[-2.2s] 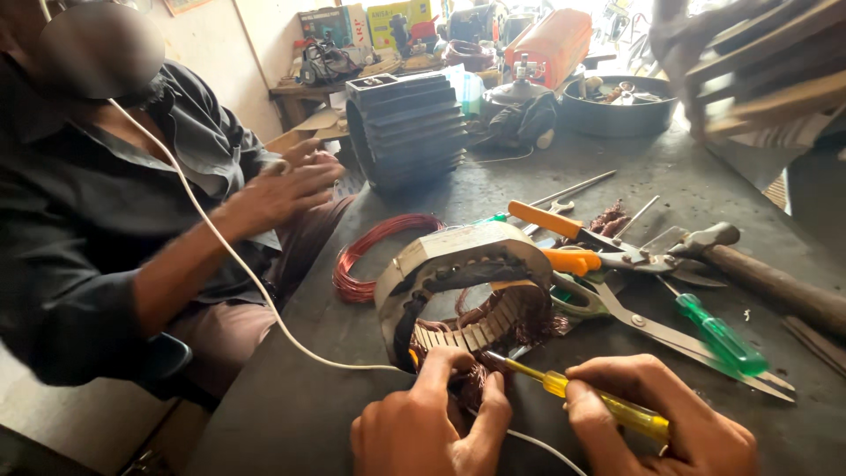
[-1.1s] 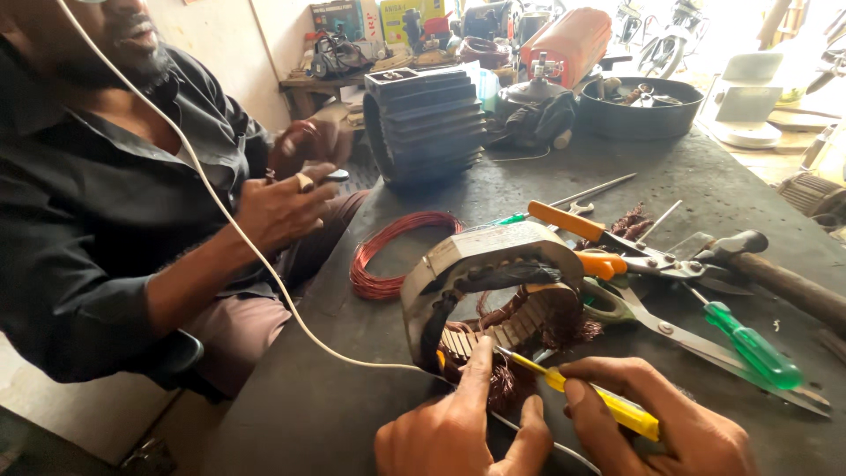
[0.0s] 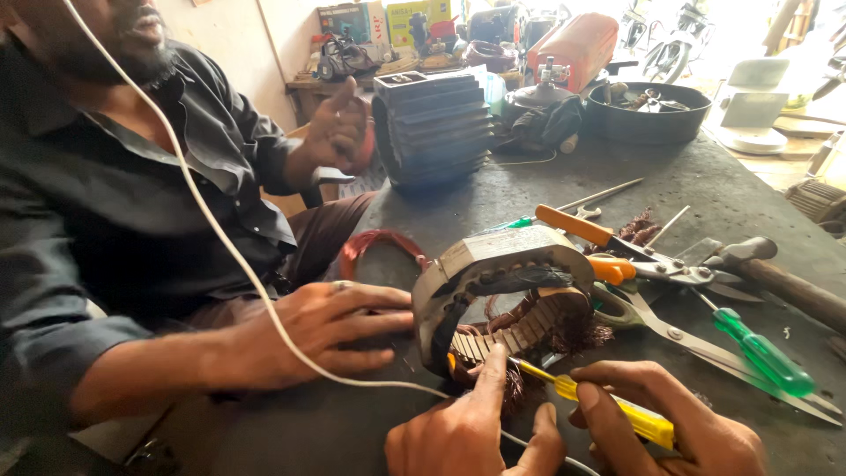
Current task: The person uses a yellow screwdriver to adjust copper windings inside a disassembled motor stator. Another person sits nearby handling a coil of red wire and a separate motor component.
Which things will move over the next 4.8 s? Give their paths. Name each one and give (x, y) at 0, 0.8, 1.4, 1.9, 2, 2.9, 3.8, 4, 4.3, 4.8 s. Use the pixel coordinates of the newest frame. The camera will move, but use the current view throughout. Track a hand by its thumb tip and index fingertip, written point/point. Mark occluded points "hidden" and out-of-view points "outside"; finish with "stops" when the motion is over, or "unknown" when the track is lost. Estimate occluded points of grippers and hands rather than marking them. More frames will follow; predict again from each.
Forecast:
yellow screwdriver: (592, 399) (577, 383) (562, 374) (588, 382) (598, 378) (583, 378) (573, 365) (596, 391) (603, 411) (577, 381)
left hand: (544, 423)/(492, 338) (531, 403)/(498, 338) (538, 413)/(494, 328) (536, 447)/(481, 323) (537, 447)/(481, 324) (454, 218)/(515, 280) (381, 190)/(463, 200) (371, 195)/(452, 200) (423, 223)/(498, 275) (416, 220)/(495, 275)
right hand: (590, 397)/(595, 377) (588, 380)/(580, 364) (571, 409)/(562, 360) (582, 406)/(574, 346) (591, 397)/(584, 342) (603, 391)/(589, 366) (598, 384)/(579, 364) (604, 397)/(600, 369) (591, 403)/(606, 373) (565, 398)/(568, 352)

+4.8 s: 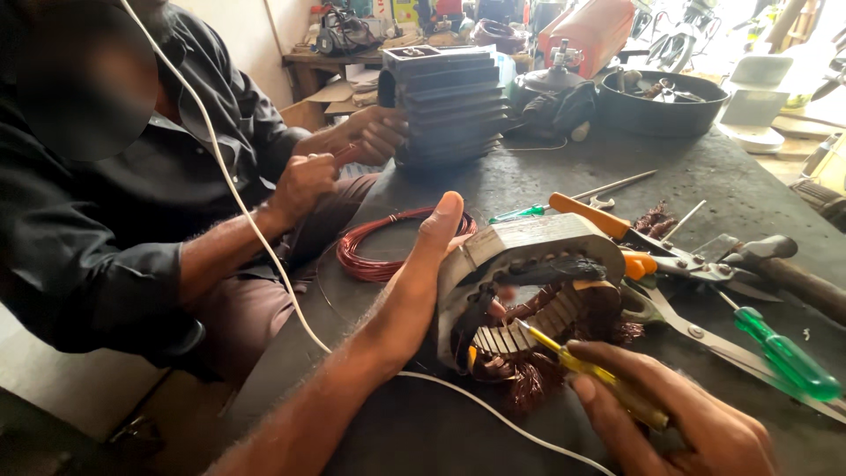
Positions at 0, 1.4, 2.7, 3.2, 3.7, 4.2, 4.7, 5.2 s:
yellow screwdriver: (591, 373) (611, 402) (619, 375) (623, 372) (619, 367) (637, 372) (635, 375) (632, 379)
left hand: (440, 202)/(515, 262) (437, 208)/(471, 213) (439, 212)/(504, 285) (440, 211)/(520, 277) (446, 208)/(520, 248) (444, 207)/(525, 266) (459, 211)/(532, 268) (444, 214)/(495, 219)
right hand: (579, 389)/(582, 344) (601, 397)/(614, 370) (639, 365)/(635, 360) (630, 364)/(630, 350) (616, 368)/(620, 345) (635, 368)/(643, 353) stops

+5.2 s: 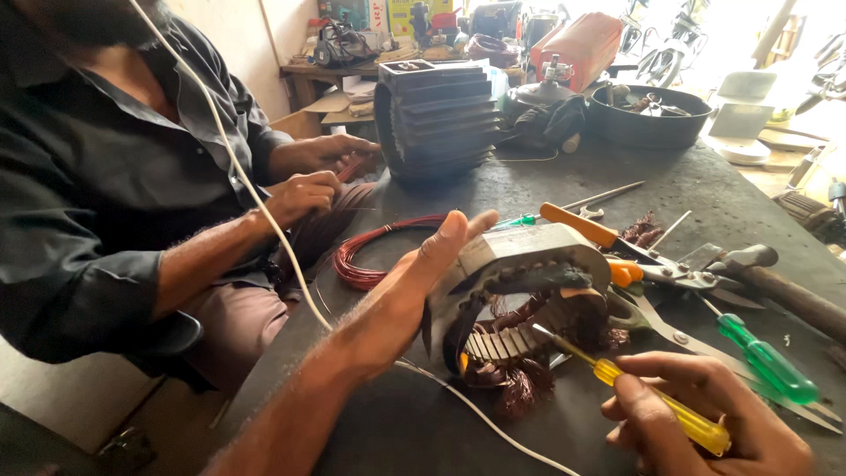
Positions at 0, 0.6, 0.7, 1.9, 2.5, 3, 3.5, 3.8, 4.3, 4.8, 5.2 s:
yellow screwdriver: (631, 387) (631, 402) (620, 406) (614, 380) (619, 398) (620, 404) (623, 389) (624, 389) (620, 396) stops
left hand: (446, 223)/(495, 228) (455, 222)/(496, 220) (457, 221)/(495, 228) (445, 224)/(513, 275) (447, 224)/(504, 250) (448, 229)/(497, 263) (452, 225)/(510, 289) (450, 226)/(511, 293) (449, 225)/(514, 282) (453, 227)/(515, 290) (451, 227)/(513, 275)
right hand: (632, 378)/(639, 364) (634, 389)/(641, 383) (622, 393)/(627, 383) (626, 377)/(624, 366) (608, 394)/(620, 379) (606, 390)/(620, 384) (625, 373)/(636, 374) (623, 373)/(629, 372) (610, 382)/(623, 379) stops

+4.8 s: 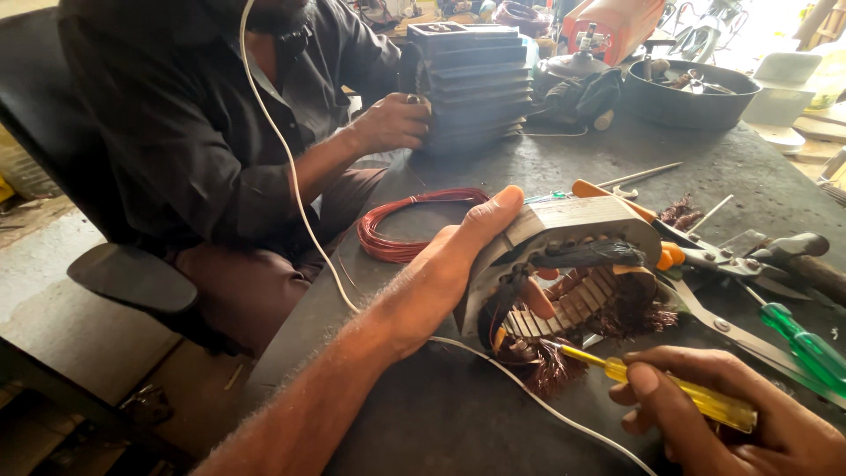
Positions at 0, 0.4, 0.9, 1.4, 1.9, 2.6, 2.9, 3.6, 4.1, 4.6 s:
yellow screwdriver: (646, 379) (647, 377) (645, 364) (638, 357) (654, 383) (646, 380) (645, 376) (649, 366) (668, 367) (676, 370)
left hand: (502, 192)/(557, 263) (501, 191)/(556, 247) (504, 194)/(555, 260) (505, 194)/(559, 245) (494, 190)/(539, 237) (499, 193)/(549, 260) (503, 196)/(554, 261) (508, 196)/(557, 258) (508, 193)/(561, 273) (514, 207)/(576, 269)
right hand: (643, 366)/(653, 363) (643, 364)/(656, 363) (648, 363)/(658, 354) (641, 355)/(649, 339) (648, 378)/(656, 365) (647, 367)/(658, 363) (653, 360)/(653, 362) (655, 354)/(657, 345) (678, 357)/(677, 352) (674, 354)/(676, 346)

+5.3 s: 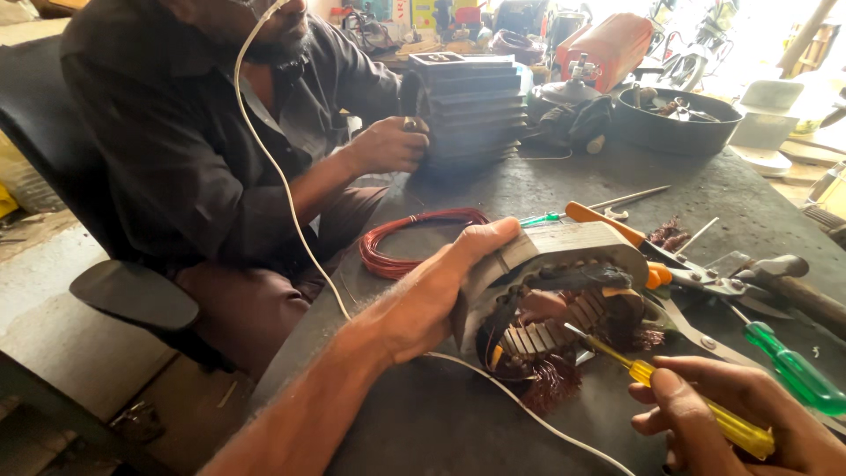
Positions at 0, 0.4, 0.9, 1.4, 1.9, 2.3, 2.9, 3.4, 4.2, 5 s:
yellow screwdriver: (666, 386) (660, 389) (652, 412) (644, 405) (646, 403) (636, 405) (645, 385) (648, 379) (648, 381) (648, 406)
left hand: (500, 223)/(551, 257) (498, 220)/(535, 259) (497, 222)/(537, 259) (497, 223)/(550, 274) (498, 222)/(552, 277) (500, 219)/(554, 275) (501, 221)/(554, 272) (500, 222)/(552, 267) (499, 224)/(553, 263) (460, 201)/(513, 258)
right hand: (672, 373)/(677, 363) (665, 380)/(669, 371) (634, 397)/(647, 389) (632, 392)/(645, 380) (635, 394)/(644, 381) (627, 392)/(639, 381) (641, 372)/(647, 363) (649, 373)/(655, 359) (654, 379)/(661, 365) (636, 405)/(647, 387)

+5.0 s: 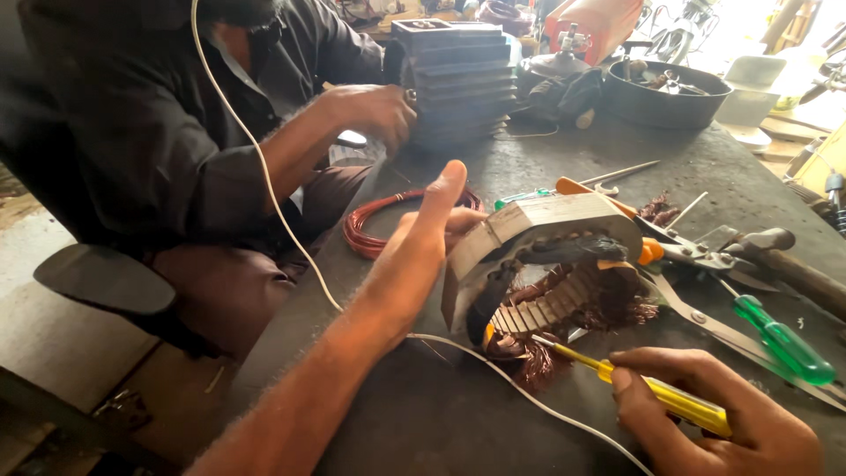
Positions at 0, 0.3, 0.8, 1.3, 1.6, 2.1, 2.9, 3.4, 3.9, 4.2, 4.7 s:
yellow screwdriver: (632, 381) (627, 387) (623, 384) (622, 372) (620, 360) (616, 353) (636, 353) (641, 355) (631, 370) stops
left hand: (444, 174)/(499, 235) (445, 168)/(509, 220) (470, 182)/(549, 236) (479, 185)/(539, 256) (482, 192)/(540, 259) (489, 205)/(540, 245) (493, 199)/(554, 261) (499, 202)/(560, 266) (457, 178)/(485, 193) (460, 181)/(499, 218) (464, 178)/(535, 248)
right hand: (620, 381)/(631, 363) (615, 394)/(621, 370) (613, 389)/(622, 367) (619, 368)/(626, 356) (620, 366)/(627, 348) (616, 354)/(620, 336) (632, 346)/(641, 330) (637, 348)/(643, 335) (630, 360)/(655, 340) (615, 367)/(642, 349) (615, 361)/(633, 352)

